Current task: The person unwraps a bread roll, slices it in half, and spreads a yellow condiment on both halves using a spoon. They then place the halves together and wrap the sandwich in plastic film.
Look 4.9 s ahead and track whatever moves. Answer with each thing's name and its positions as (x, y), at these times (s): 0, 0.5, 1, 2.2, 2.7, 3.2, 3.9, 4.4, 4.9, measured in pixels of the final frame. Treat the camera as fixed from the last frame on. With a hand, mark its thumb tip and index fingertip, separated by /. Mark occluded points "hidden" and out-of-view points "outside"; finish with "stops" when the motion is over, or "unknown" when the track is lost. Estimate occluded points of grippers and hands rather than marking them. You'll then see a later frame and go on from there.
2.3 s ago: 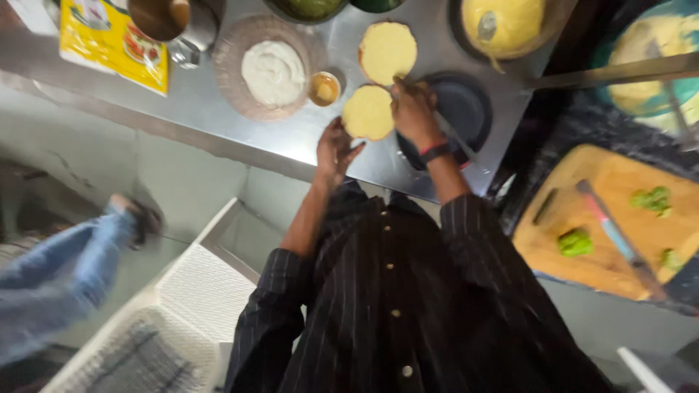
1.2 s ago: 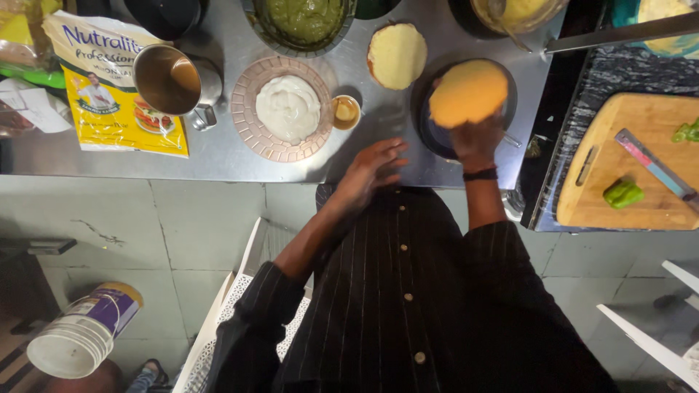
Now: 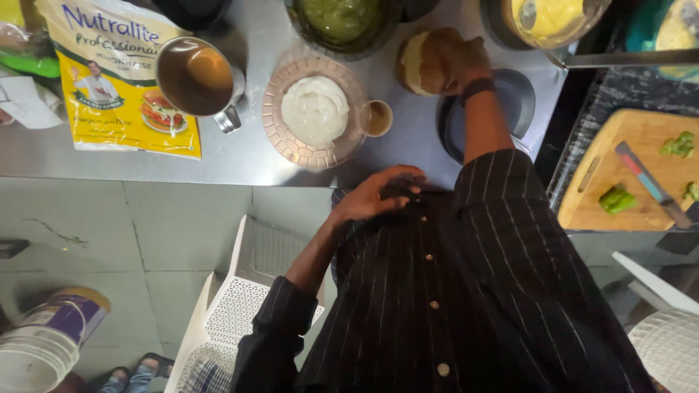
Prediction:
top half of bread roll: (439, 61) (430, 61) (426, 63) (366, 48) (382, 59) (372, 49) (542, 278) (684, 241) outside
bottom half of bread roll: (421, 63) (421, 63) hidden hidden hidden hidden (565, 285) hidden hidden
left hand: (405, 205)/(420, 175) (402, 205)/(421, 173) (396, 172)/(405, 147) (346, 70)/(384, 35) (359, 104)/(411, 55) (360, 90)/(403, 54) (553, 285)/(563, 268) outside outside
right hand: (420, 78)/(441, 20) (427, 83)/(442, 36) (499, 57)/(502, 50) (462, 195)/(459, 189) (457, 196)/(458, 187) (417, 207)/(417, 197) (459, 296)/(455, 289) (554, 327)/(545, 320) outside

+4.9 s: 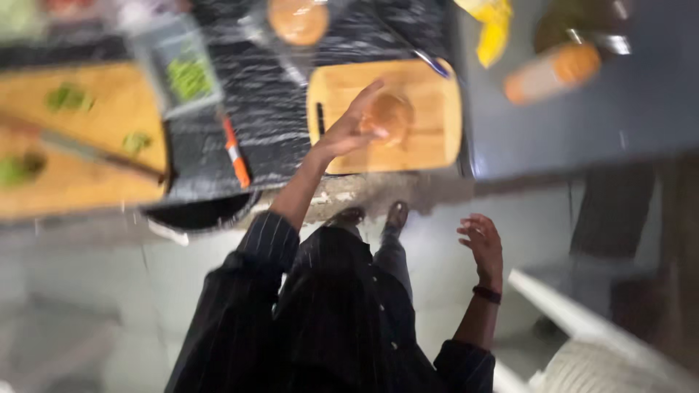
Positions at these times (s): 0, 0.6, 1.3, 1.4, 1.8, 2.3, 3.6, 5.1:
left hand: (387, 137)/(381, 76) (133, 299)/(121, 239) (34, 371)/(45, 345) outside/(8, 339) outside outside outside outside
right hand: (466, 223)/(470, 214) (286, 157)/(275, 148) (109, 244)/(101, 232) (58, 247)/(57, 235) outside outside outside (27, 265)/(40, 258)

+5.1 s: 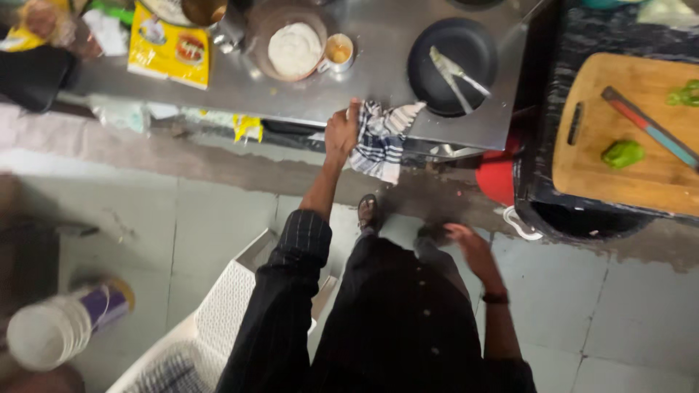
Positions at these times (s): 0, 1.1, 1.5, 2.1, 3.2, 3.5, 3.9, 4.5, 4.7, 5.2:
left hand: (352, 99)/(352, 118) (582, 200)/(588, 190) (620, 232)/(619, 228) outside outside outside outside outside outside outside
right hand: (454, 231)/(446, 223) (674, 189)/outside outside outside outside outside outside outside outside outside

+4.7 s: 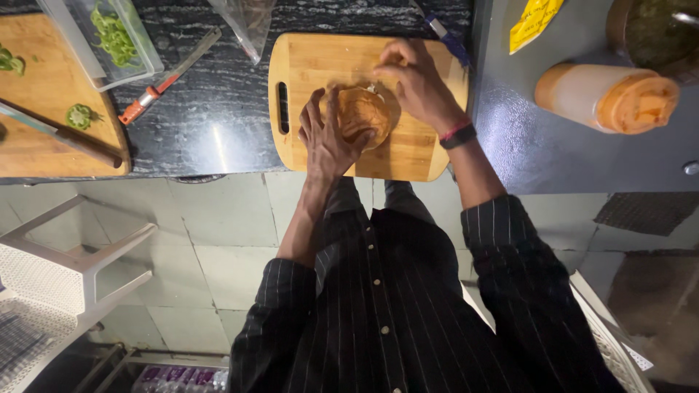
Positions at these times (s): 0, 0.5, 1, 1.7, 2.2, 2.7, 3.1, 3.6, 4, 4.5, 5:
top half of bread roll: (363, 116) (364, 117) (373, 155) (374, 155) (373, 155) (377, 154) (376, 153) (376, 153) (375, 153) (376, 151) (362, 107)
small torn piece of bread: hidden hidden hidden hidden (392, 159) (393, 156) hidden hidden hidden (391, 109) (329, 101)
left hand: (373, 138)/(334, 88) (368, 136)/(343, 81) (378, 172)/(358, 141) (375, 173)/(376, 151) (377, 171)/(375, 149) (379, 170)/(378, 149) (379, 169)/(377, 141) (378, 169)/(375, 137) (376, 170)/(373, 134) (375, 171)/(368, 128) (392, 117)/(369, 66)
right hand: (398, 78)/(367, 69) (393, 76)/(391, 50) (399, 185)/(398, 146) (411, 167)/(382, 156) (414, 177)/(406, 160) (402, 156)/(409, 148) (389, 156)/(398, 145) (391, 160)/(394, 155) (391, 165)/(388, 157) (397, 107)/(396, 99) (344, 96)/(355, 92)

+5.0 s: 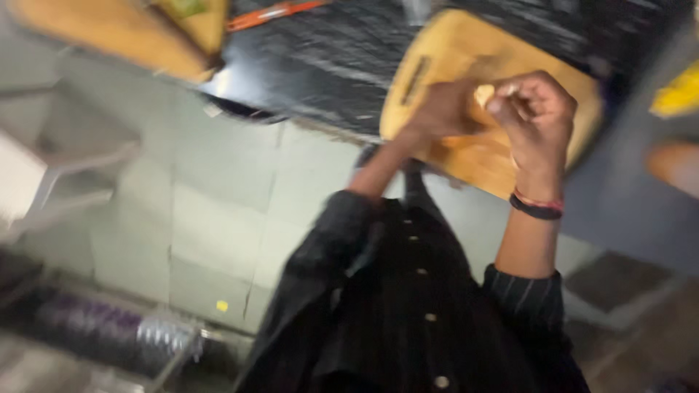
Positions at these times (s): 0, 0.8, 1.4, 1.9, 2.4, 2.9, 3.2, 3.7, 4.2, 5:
long blue-handled knife: (623, 103) (623, 103) (623, 103) (623, 103) (623, 103) (623, 103) (623, 103) (623, 103) (590, 75) (517, 172)
small torn piece of bread: (484, 95) (241, 72) stops
left hand: (488, 132)/(492, 77) (279, 129)/(251, 109) (303, 109)/(292, 97) (393, 132)/(375, 101) (479, 153)/(479, 84) (478, 120)/(446, 64) (461, 101)/(426, 58) (442, 144)/(453, 87) (435, 149)/(491, 111) (457, 139)/(483, 89)
right hand: (488, 96)/(502, 96) (537, 124)/(598, 85) (617, 179)/(650, 164) (677, 133)/(577, 95) (564, 74)/(600, 33) (487, 74)/(486, 17) (489, 78)/(510, 6) (538, 90)/(555, 33) (560, 90)/(613, 48) (489, 208)/(478, 216)

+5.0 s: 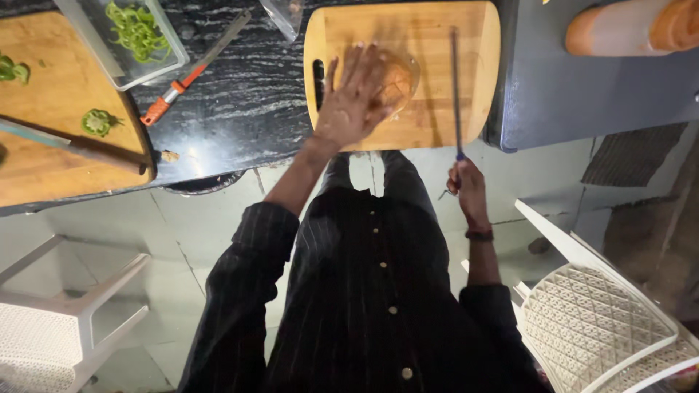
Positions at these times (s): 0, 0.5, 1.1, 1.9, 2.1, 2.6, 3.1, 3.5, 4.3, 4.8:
long blue-handled knife: (457, 109) (407, 75) (407, 85) (419, 108) (394, 92) (384, 91) (370, 95) stops
left hand: (391, 108)/(387, 54) (400, 111)/(400, 75) (399, 107)/(393, 68) (387, 113)/(373, 71) (356, 127)/(341, 95) (319, 160)/(311, 141) (330, 158)/(325, 136) (331, 161)/(326, 138) (330, 157)/(325, 135) (351, 122)/(345, 106)
right hand: (458, 152)/(452, 164) (407, 119)/(403, 124) (407, 120)/(404, 128) (417, 165)/(415, 171) (402, 141)/(402, 147) (389, 136)/(392, 141) (378, 145)/(385, 144) (376, 145)/(384, 144) (373, 145)/(385, 141) (374, 143)/(385, 138)

